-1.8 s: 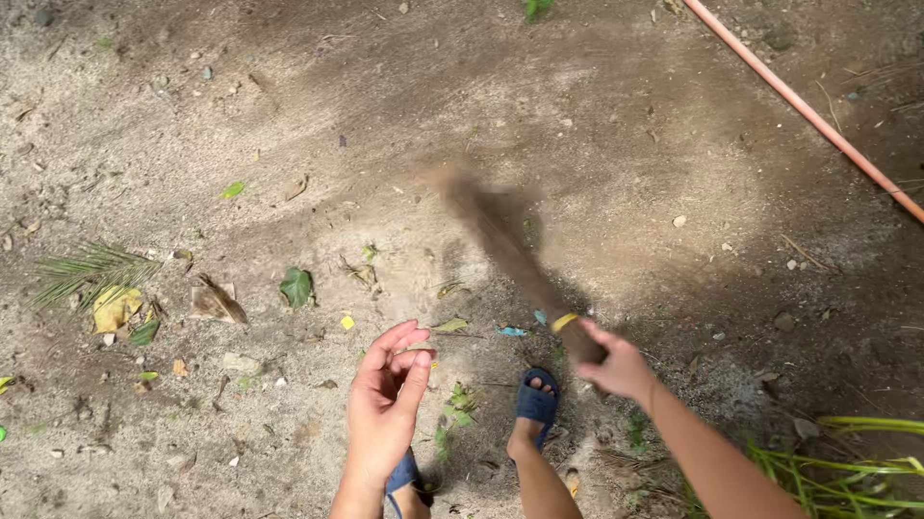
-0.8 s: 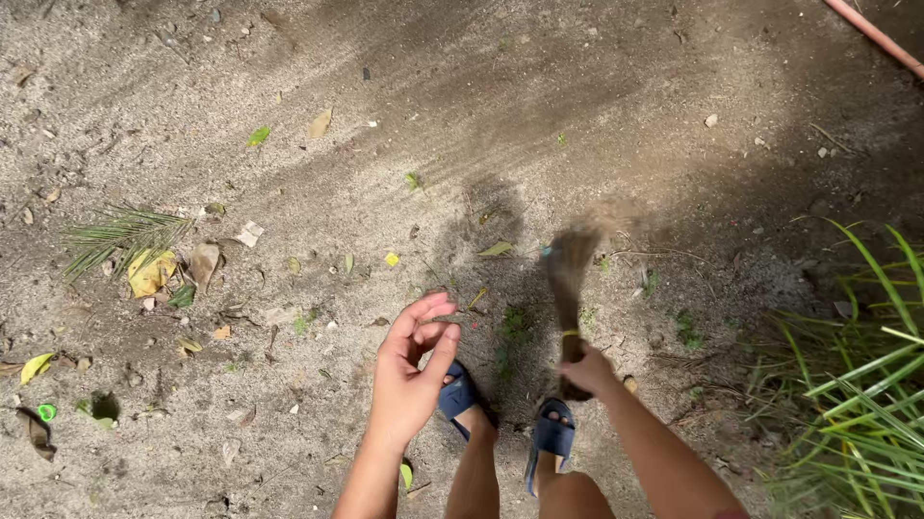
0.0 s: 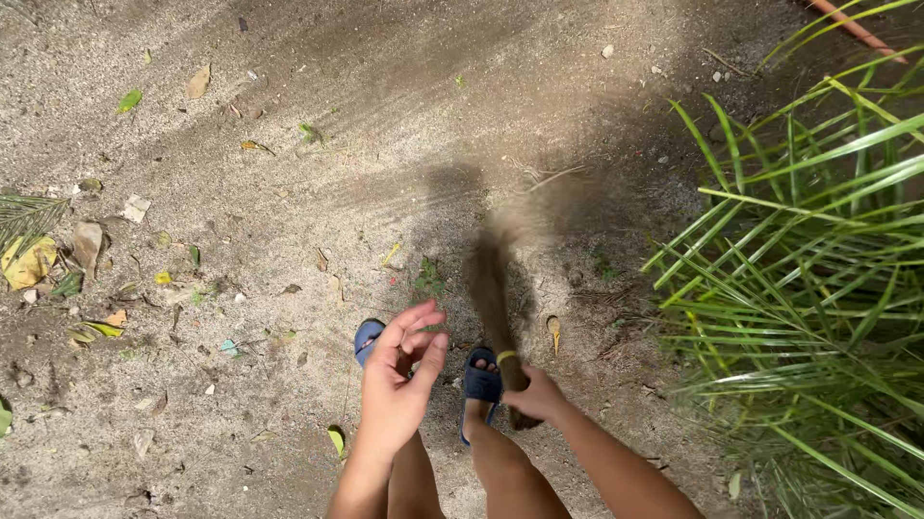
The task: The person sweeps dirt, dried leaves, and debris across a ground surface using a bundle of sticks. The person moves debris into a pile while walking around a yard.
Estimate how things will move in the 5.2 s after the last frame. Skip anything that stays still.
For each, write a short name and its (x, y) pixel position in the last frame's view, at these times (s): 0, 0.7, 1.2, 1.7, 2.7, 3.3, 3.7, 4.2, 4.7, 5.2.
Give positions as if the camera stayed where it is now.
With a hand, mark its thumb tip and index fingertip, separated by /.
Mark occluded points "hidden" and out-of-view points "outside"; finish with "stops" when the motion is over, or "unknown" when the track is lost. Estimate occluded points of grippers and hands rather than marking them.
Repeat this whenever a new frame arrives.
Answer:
stick broom with yellow band: (494, 310) (406, 377) (595, 417) (475, 493) outside outside outside outside outside (863, 451)
small thin twig: (427, 332) (345, 441) (361, 515) outside outside outside outside outside outside outside
left hand: (444, 344)/(433, 306) (356, 453)/(345, 411) outside/(372, 490) outside outside outside outside outside outside outside
right hand: (506, 402)/(514, 366) (406, 486)/(420, 456) (574, 505)/(607, 482) outside outside outside outside outside outside (849, 504)/(869, 478)

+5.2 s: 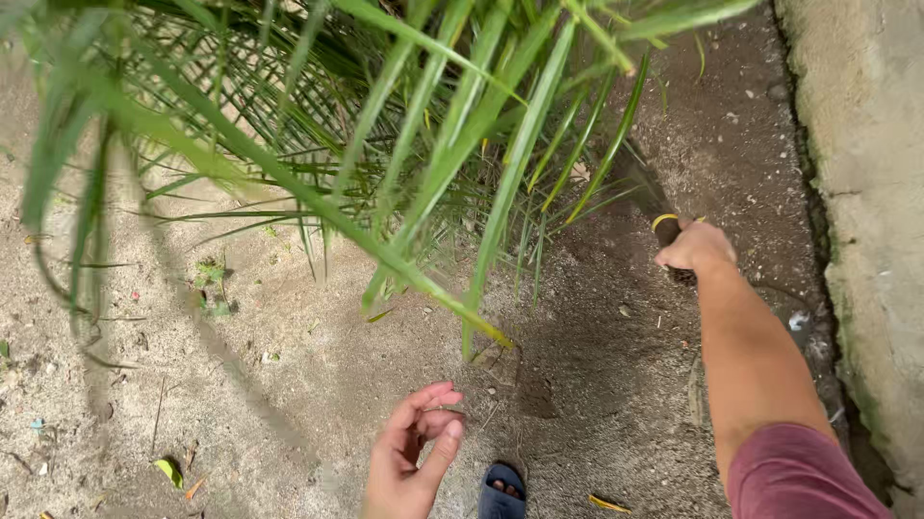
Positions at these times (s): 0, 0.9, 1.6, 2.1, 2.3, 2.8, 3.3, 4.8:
stick broom with yellow band: (650, 199) (521, 496) outside outside outside (312, 474) (386, 333) (103, 322)
small thin twig: (445, 411) (444, 500) outside outside outside outside outside outside
left hand: (456, 430)/(447, 390) outside/(453, 464) outside outside outside outside outside outside
right hand: (668, 261)/(687, 226) outside outside outside outside outside (405, 428)/(428, 383) (108, 405)/(164, 385)

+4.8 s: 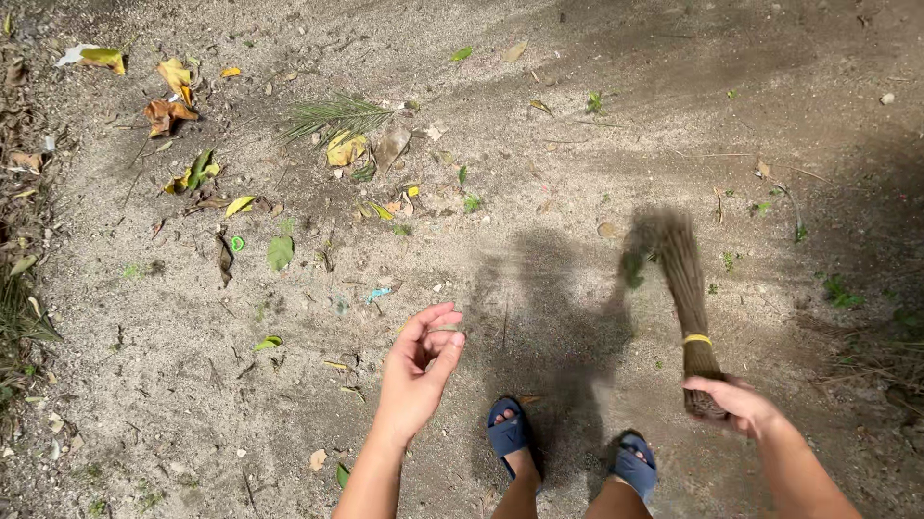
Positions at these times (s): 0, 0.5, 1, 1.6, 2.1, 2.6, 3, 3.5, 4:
stick broom with yellow band: (690, 303) (490, 269) (620, 192) (356, 179) (293, 211) (325, 224) (383, 220) (315, 199) (217, 215)
small thin twig: (448, 330) (436, 220) (359, 135) (218, 103) (160, 131) (159, 124) (172, 138) (154, 140) (154, 119)
green palm frond: (335, 117) (335, 117) (335, 117) (335, 117) (335, 117) (335, 117) (335, 117) (335, 117) (265, 161)
broad golden yellow leaf: (345, 148) (345, 148) (345, 148) (323, 146) (305, 143) (196, 113) stops
pale brown dry leaf: (391, 147) (391, 147) (391, 147) (330, 148) (279, 149) (121, 184) stops
left hand: (460, 343)/(451, 306) (444, 229)/(437, 202) (368, 142)/(362, 119) (223, 109)/(223, 90) (164, 135)/(163, 120) (165, 128)/(163, 113) (177, 140)/(176, 125) (161, 142)/(159, 127) (157, 122)/(154, 109)
right hand: (681, 382)/(690, 382) (471, 337)/(505, 295) (609, 268)/(628, 230) (414, 255)/(428, 210) (313, 273)/(333, 245) (362, 289)/(374, 252) (376, 308)/(407, 267) (386, 261)/(400, 240) (295, 263)/(305, 241)

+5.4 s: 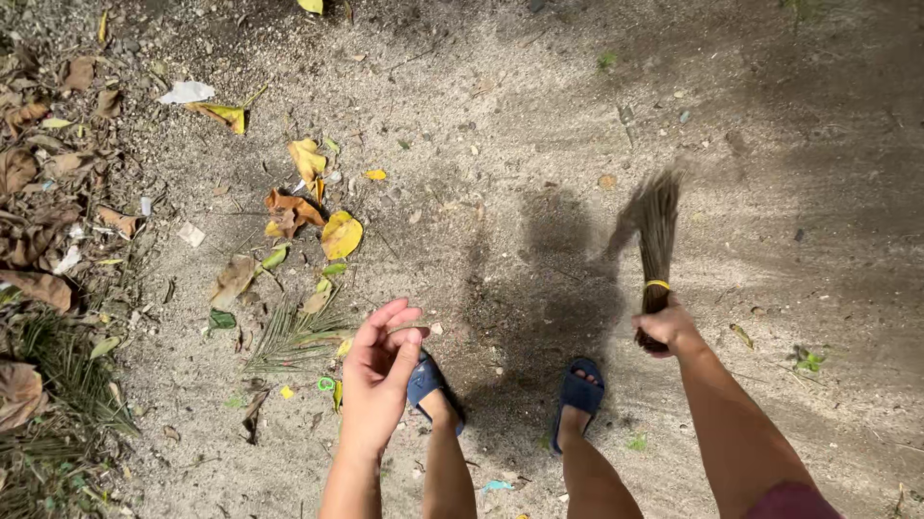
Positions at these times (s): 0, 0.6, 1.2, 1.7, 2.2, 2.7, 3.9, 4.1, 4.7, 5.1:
stick broom with yellow band: (658, 257) (504, 224) (257, 272) (401, 160) (298, 43) (218, 27) (352, 30) (221, 24) outside outside
small thin twig: (410, 326) (217, 332) (131, 274) (145, 134) outside outside outside outside outside outside
broad golden yellow leaf: (341, 235) (222, 258) (162, 281) (162, 281) (162, 281) hidden hidden hidden hidden hidden
crumpled orange-brown leaf: (290, 213) (290, 213) (290, 213) (290, 213) (114, 131) (159, 156) (159, 156) (159, 156) hidden hidden
curled yellow-orange leaf: (308, 161) (308, 161) (193, 164) (87, 63) outside hidden hidden hidden hidden hidden
pointed yellow leaf: (310, 6) (310, 6) (310, 6) (310, 6) (310, 6) outside outside outside hidden hidden
left hand: (417, 339)/(404, 303) (225, 343)/(216, 311) (139, 282)/(134, 254) (149, 137)/(148, 118) outside outside outside outside outside outside
right hand: (630, 319)/(655, 302) (527, 315)/(546, 273) (342, 331)/(339, 273) (384, 227)/(417, 199) (374, 100)/(368, 54) (235, 82)/(259, 71) (357, 71)/(382, 63) (342, 53)/(343, 21) outside outside

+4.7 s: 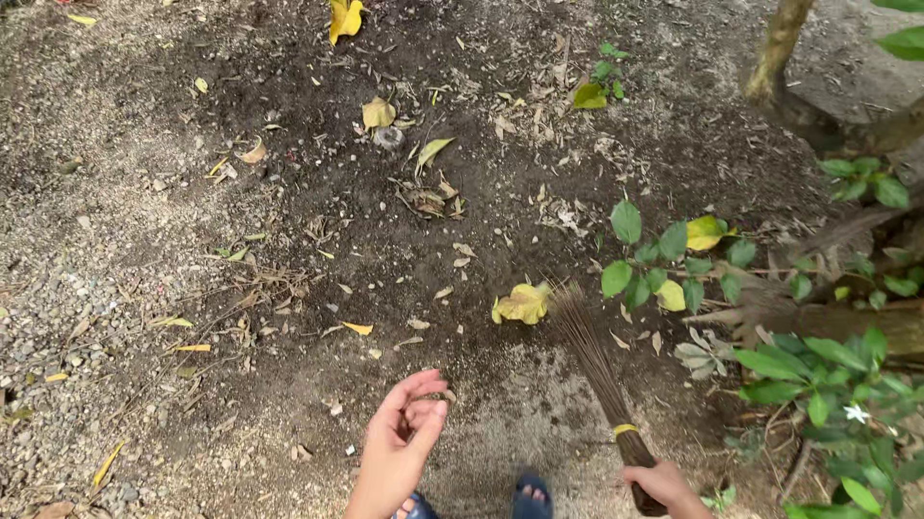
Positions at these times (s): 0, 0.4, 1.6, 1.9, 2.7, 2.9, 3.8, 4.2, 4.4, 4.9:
stick broom with yellow band: (602, 382) (622, 335) (683, 326) (660, 326) (671, 279) (598, 253) (638, 222) (516, 312) (594, 245) (326, 358)
small thin twig: (430, 398) (451, 355) (595, 279) (601, 248) (592, 199) (585, 192) hidden hidden hidden hidden
small round yellow-green leaf: (670, 296) (670, 296) (672, 271) (529, 216) (521, 249) (521, 249) (521, 249) (381, 370) (293, 477) (293, 477)
large yellow and green leaf with stem: (703, 232) (703, 232) (703, 232) (703, 232) (650, 210) (522, 192) (390, 257) stops
left hand: (442, 410)/(435, 377) (461, 363)/(450, 339) (605, 287)/(597, 271) (610, 256)/(601, 238) (602, 204)/(592, 191) (596, 197)/(583, 183) (493, 245)/(479, 232) (480, 252)/(466, 240) (459, 267)/(444, 254) (355, 324)/(336, 311)
right hand: (615, 468)/(625, 476) (613, 380)/(622, 369) (683, 361)/(685, 347) (719, 396)/(708, 362) (679, 300)/(685, 304) (694, 324)/(685, 305) (640, 272)/(640, 257) (624, 352)/(600, 317) (606, 297)/(614, 279) (428, 379)/(414, 350)

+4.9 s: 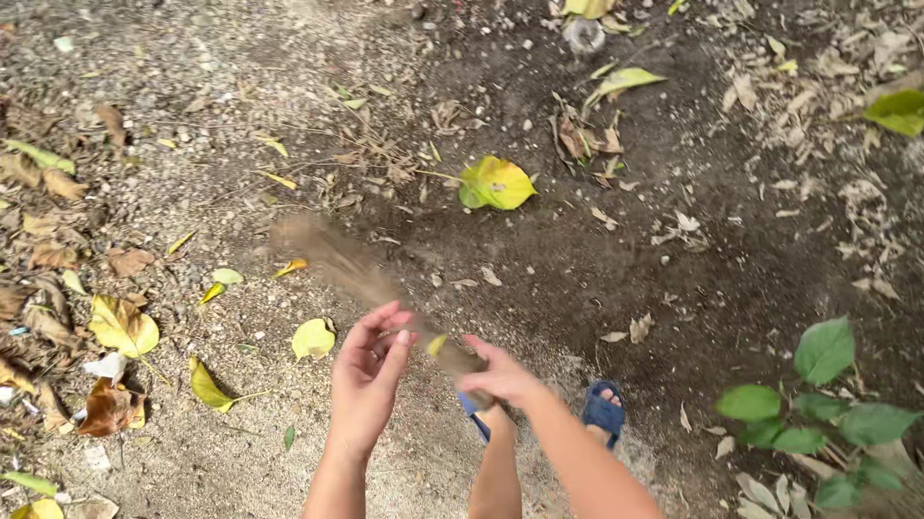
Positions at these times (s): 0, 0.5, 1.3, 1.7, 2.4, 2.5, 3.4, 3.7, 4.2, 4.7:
stick broom with yellow band: (378, 296) (408, 270) (574, 211) (650, 172) (666, 186) (653, 213) (590, 188) (538, 257) (418, 257) (413, 289)
large yellow and green leaf with stem: (497, 183) (459, 172) (494, 160) (494, 160) (494, 160) (494, 160) (494, 160) (494, 160) (437, 205) (401, 207)
clump of dried brown leaves: (582, 140) (582, 140) (584, 150) (538, 105) (397, 5) (340, 2) stops
left hand: (408, 338)/(398, 304) (359, 319)/(348, 284) (522, 137)/(511, 112) (537, 93)/(525, 70) (520, 94)/(514, 70) (519, 103)/(512, 78) (457, 121)/(452, 94) (438, 149)/(432, 120) (413, 132)/(408, 106) (364, 148)/(357, 120)
right hand: (462, 384)/(467, 334) (415, 341)/(420, 322) (606, 269)/(615, 233) (708, 270)/(717, 229) (690, 290)/(704, 257) (656, 278)/(677, 252) (635, 300)/(646, 253) (514, 323)/(530, 302) (460, 323)/(470, 306) (406, 362)/(419, 367)

